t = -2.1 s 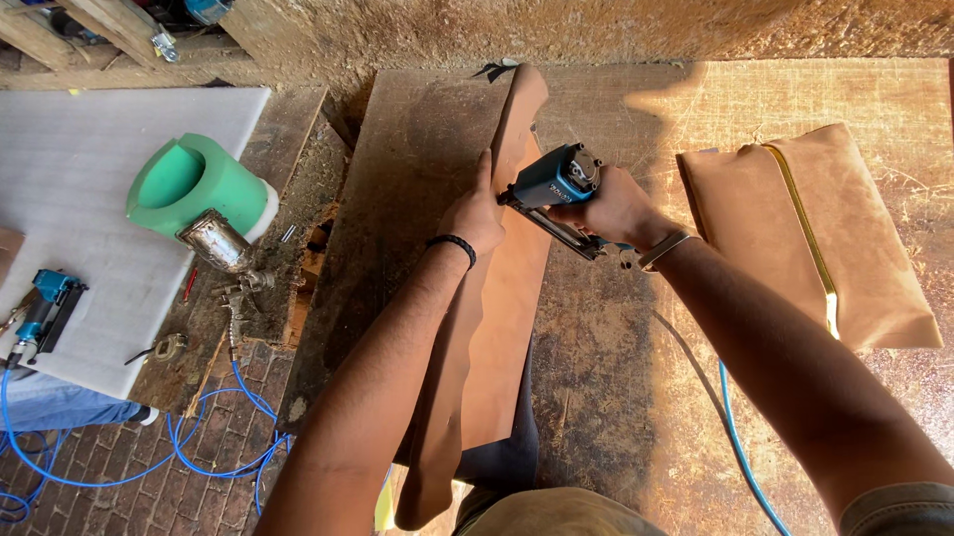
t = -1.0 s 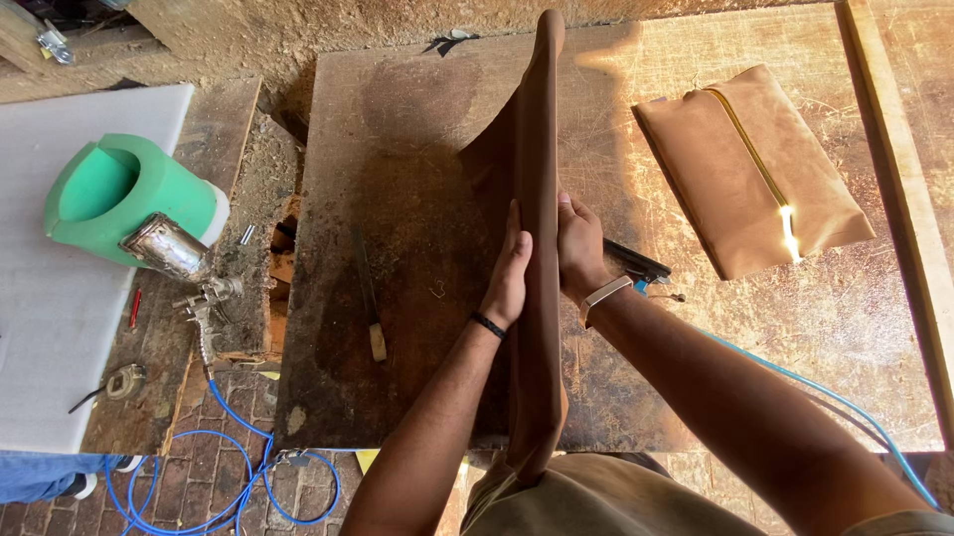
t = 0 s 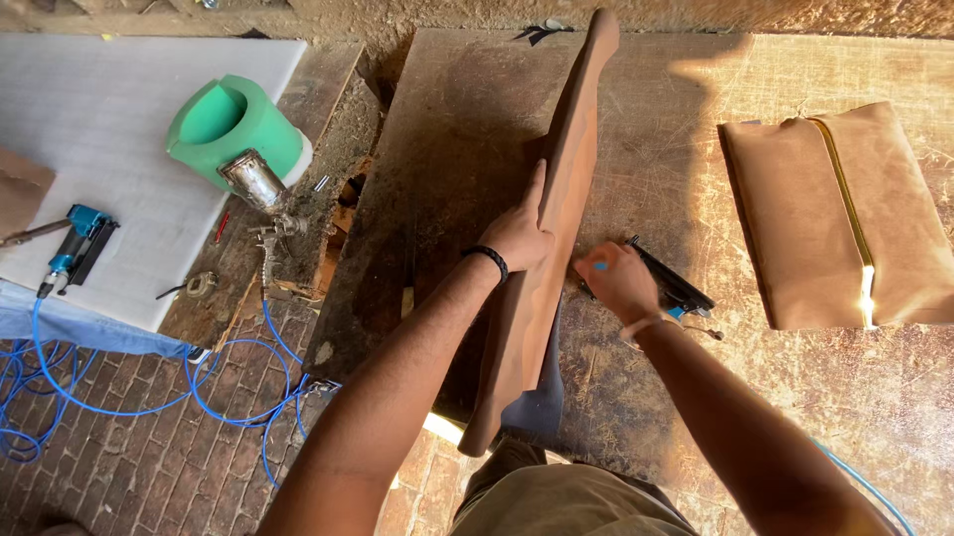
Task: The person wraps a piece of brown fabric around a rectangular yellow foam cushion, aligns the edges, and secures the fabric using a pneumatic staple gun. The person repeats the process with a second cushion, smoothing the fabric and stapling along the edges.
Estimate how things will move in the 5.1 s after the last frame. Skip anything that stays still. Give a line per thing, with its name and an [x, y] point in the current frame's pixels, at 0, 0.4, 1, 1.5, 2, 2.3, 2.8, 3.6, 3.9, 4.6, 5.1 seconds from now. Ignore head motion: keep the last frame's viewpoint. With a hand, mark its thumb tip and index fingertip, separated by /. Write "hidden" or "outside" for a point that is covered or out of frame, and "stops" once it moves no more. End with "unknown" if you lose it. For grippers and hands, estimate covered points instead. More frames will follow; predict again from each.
long panel wrapped in brown fabric: [549, 238] [541, 235] [531, 238] [538, 242] [565, 256] [571, 261] [564, 244] [543, 245] [536, 247] [536, 243] [550, 246]
blue pneumatic staple gun: [644, 283] [625, 258] [599, 217] [615, 271] [644, 320] [644, 320] [644, 320] [629, 298] [628, 311] [630, 399] [655, 367]
left hand: [540, 235]/[529, 161] [529, 239]/[520, 160] [518, 243]/[511, 157] [532, 299]/[497, 218] [562, 300]/[545, 243] [557, 289]/[555, 249] [580, 249]/[560, 197] [508, 282]/[499, 210] [510, 280]/[500, 209] [510, 252]/[499, 209] [540, 280]/[517, 217]
right hand: [583, 266]/[603, 261] [616, 281]/[645, 252] [591, 237]/[604, 219] [614, 288]/[621, 265] [593, 260]/[567, 280] [605, 262]/[581, 266] [582, 263]/[564, 260] [602, 305]/[629, 280] [586, 286]/[593, 268] [564, 332]/[573, 311] [621, 337]/[632, 320]

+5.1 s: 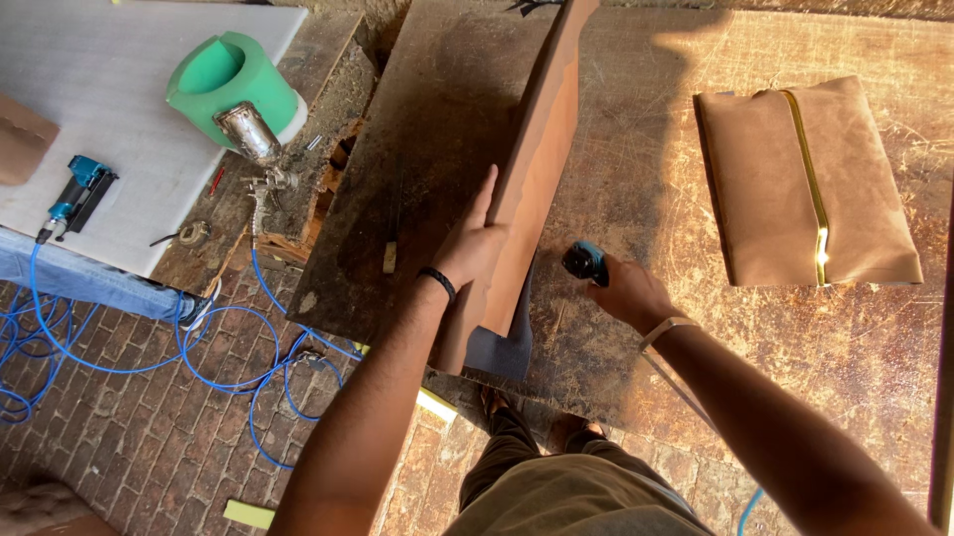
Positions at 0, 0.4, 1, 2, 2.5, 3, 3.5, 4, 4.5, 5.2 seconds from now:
long panel wrapped in brown fabric: [522, 194] [608, 235] [567, 133] [511, 236] [512, 219] [507, 255] [508, 258] [504, 260] [501, 256] [511, 209]
blue pneumatic staple gun: [593, 270] [655, 295] [655, 295] [655, 295] [655, 295] [655, 295] [647, 270] [650, 135] [616, 119] [643, 276]
left hand: [510, 225]/[492, 165] [612, 294]/[587, 248] [419, 62]/[442, 60] [532, 142]/[537, 124] [527, 122]/[545, 121] [559, 142]/[565, 82] [551, 138]/[574, 94] [540, 138]/[571, 93] [548, 134]/[554, 93] [475, 238]/[478, 213]
right hand: [590, 291]/[602, 277] [645, 218]/[631, 229] [580, 233]/[585, 190] [576, 69]/[576, 104] [589, 88]/[562, 99] [587, 118]/[572, 136] [614, 318]/[638, 278] [617, 185]/[623, 184] [589, 159]/[604, 148] [547, 308]/[548, 260]

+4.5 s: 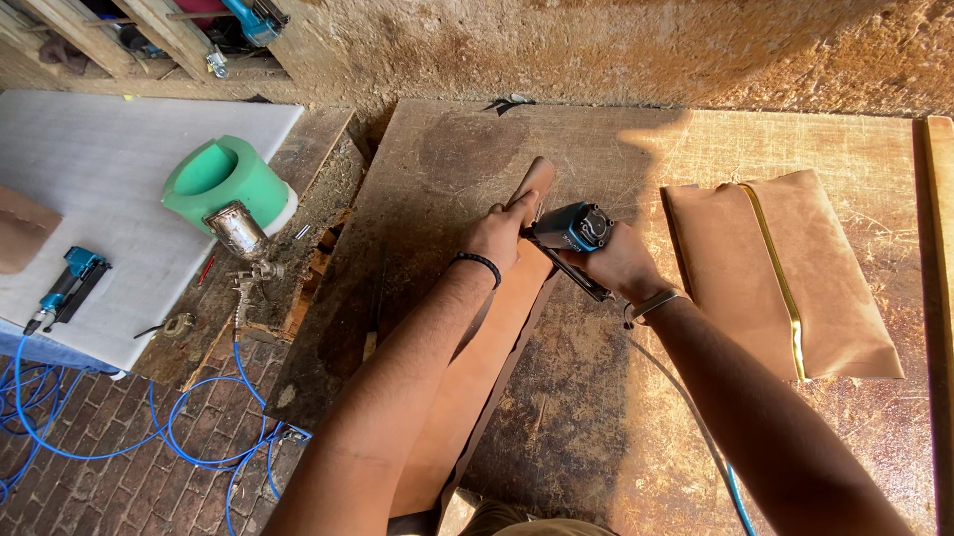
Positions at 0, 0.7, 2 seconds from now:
long panel wrapped in brown fabric: [480, 350] [484, 312] [473, 307]
blue pneumatic staple gun: [574, 243] [622, 372] [622, 372]
left hand: [522, 231]/[526, 193] [449, 343]/[452, 316] [425, 423]/[438, 425]
right hand: [560, 258]/[576, 245] [526, 409]/[526, 357] [474, 385]/[449, 371]

